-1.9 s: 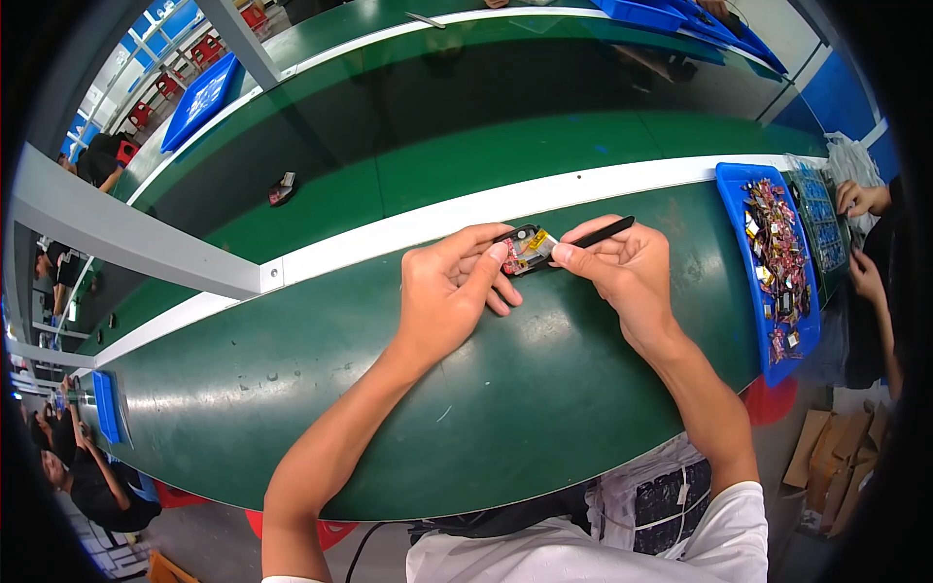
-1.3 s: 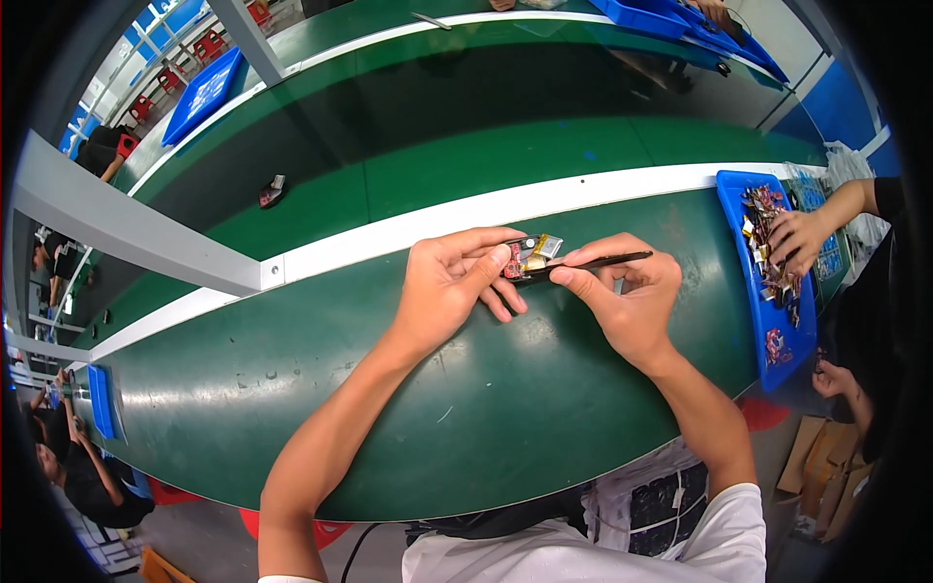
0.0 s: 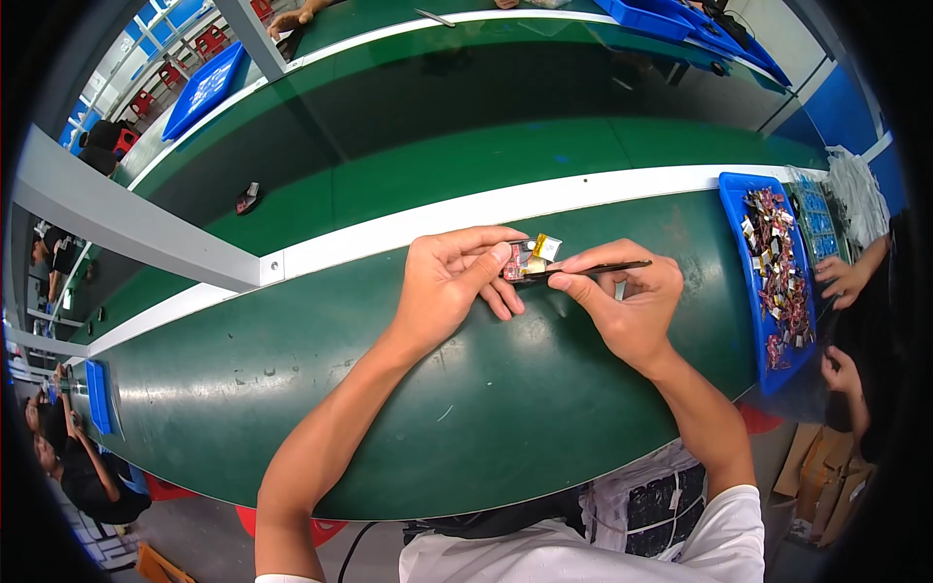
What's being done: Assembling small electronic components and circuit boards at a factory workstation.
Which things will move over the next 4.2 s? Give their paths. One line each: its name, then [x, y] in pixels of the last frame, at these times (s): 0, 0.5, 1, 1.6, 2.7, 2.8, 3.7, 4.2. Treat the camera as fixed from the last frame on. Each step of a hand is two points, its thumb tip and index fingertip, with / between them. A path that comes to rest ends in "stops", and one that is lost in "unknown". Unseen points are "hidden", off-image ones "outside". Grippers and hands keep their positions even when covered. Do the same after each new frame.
small black housing with circuit board and battery: [529, 258] [529, 257] [530, 260] [519, 268] [442, 235] [443, 230] [328, 152] [316, 170]
black tweezers: [589, 270] [592, 265] [585, 272] [567, 296] hidden hidden [547, 255] [549, 267]
left hand: [507, 248]/[524, 237] [505, 243]/[522, 238] [506, 247]/[523, 238] [508, 261]/[512, 249] [479, 240]/[475, 234] [480, 239]/[475, 231] [348, 144]/[327, 141] [314, 167]/[288, 160]
right hand: [561, 273]/[569, 264] [563, 270]/[575, 257] [557, 277]/[568, 266] [537, 294]/[539, 295] [520, 287]/[532, 296] [518, 283]/[530, 291] [525, 255]/[540, 245] [524, 267]/[538, 258]

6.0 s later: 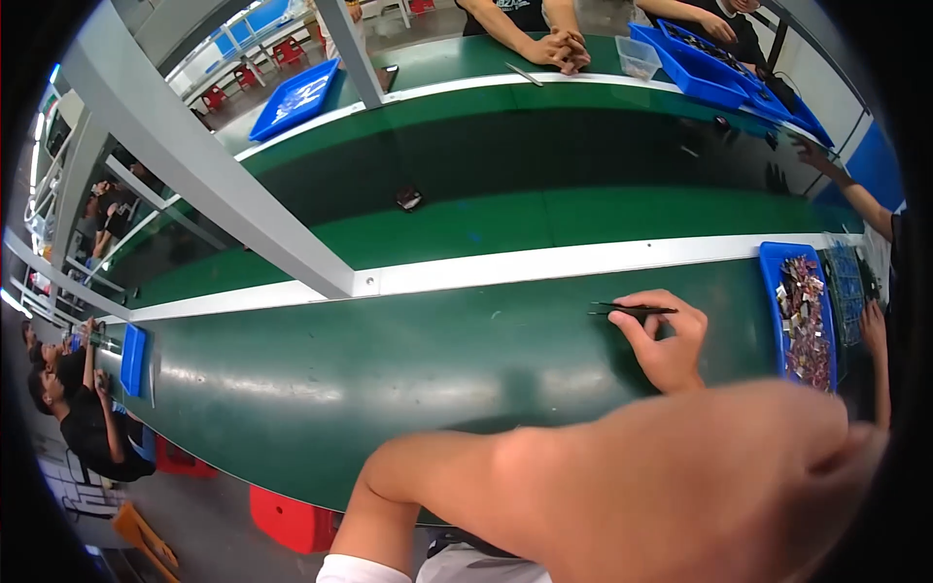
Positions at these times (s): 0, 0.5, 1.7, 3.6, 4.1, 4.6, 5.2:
black tweezers: [636, 309] [619, 311] [631, 313] [611, 314] [624, 315] [615, 313] [608, 311]
left hand: [711, 318]/[676, 331] [694, 349]/[683, 363] [675, 426]/[713, 423] unknown

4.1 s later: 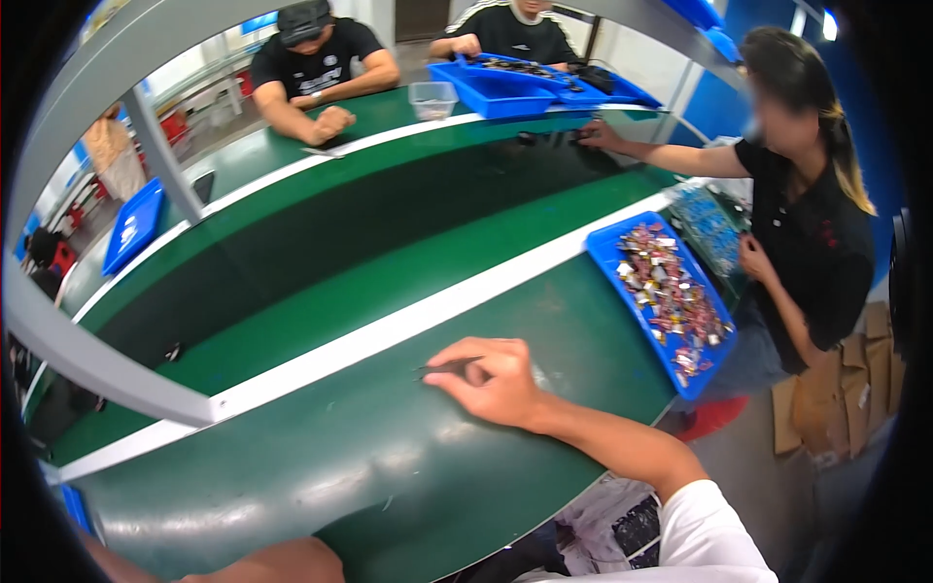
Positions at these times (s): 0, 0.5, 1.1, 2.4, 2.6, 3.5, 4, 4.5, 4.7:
black tweezers: [449, 366] [439, 368] stops
right hand: [434, 375]/[439, 362] [422, 376]/[427, 363] [410, 378]/[414, 362] [425, 378]/[427, 370] [426, 376]/[427, 367] unknown

